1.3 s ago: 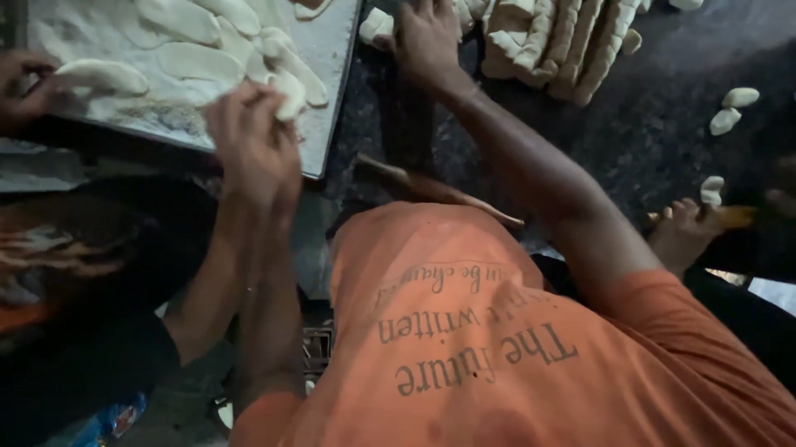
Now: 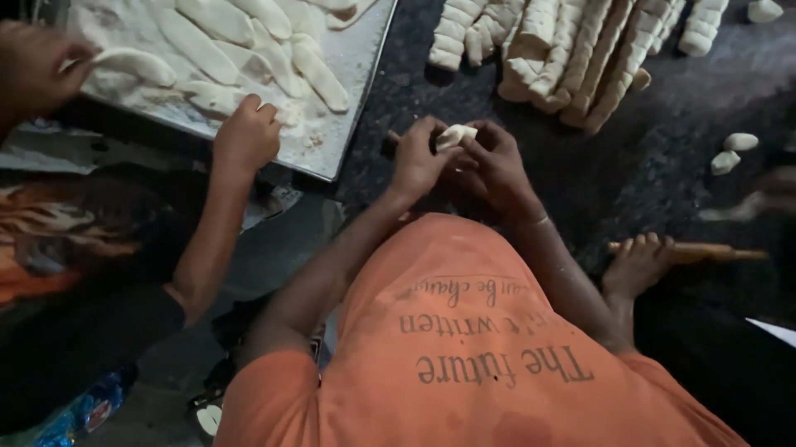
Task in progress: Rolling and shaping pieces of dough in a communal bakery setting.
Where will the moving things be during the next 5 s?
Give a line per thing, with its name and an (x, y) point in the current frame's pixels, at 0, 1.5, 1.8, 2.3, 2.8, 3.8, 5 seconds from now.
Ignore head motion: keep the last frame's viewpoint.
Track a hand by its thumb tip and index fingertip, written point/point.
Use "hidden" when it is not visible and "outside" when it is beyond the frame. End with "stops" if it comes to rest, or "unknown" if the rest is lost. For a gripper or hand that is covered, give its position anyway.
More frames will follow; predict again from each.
wooden rolling pin: (442, 164) (457, 184) (448, 206) (448, 206) (459, 197) (455, 187) (397, 211)
small dough piece: (455, 135) (458, 147) (460, 160) (345, 121) hidden hidden hidden
small dough piece: hidden (440, 70) (440, 70) (429, 77) (468, 155) (461, 150) hidden
left hand: (456, 139)/(445, 128) (442, 205)/(429, 172) (441, 166)/(434, 151) (346, 129)/(346, 116) (433, 201)/(441, 174) (434, 195)/(419, 178) (305, 142)/(304, 143)
right hand: (465, 138)/(460, 130) (495, 155)/(499, 158) (468, 138)/(479, 132) (431, 90)/(429, 61) (462, 157)/(481, 147) (490, 154)/(498, 154) (411, 125)/(421, 107)

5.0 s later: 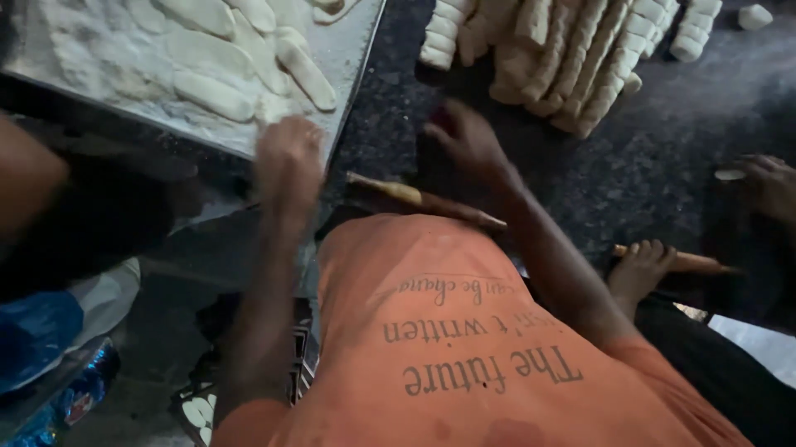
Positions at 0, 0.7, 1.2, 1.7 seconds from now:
left hand: (323, 140)/(321, 141) (389, 200)/(393, 178) (430, 176)/(429, 159) (406, 112)/(419, 85)
right hand: (428, 127)/(438, 109) (423, 119)/(419, 106) (443, 164)/(436, 154) (437, 163)/(453, 157)

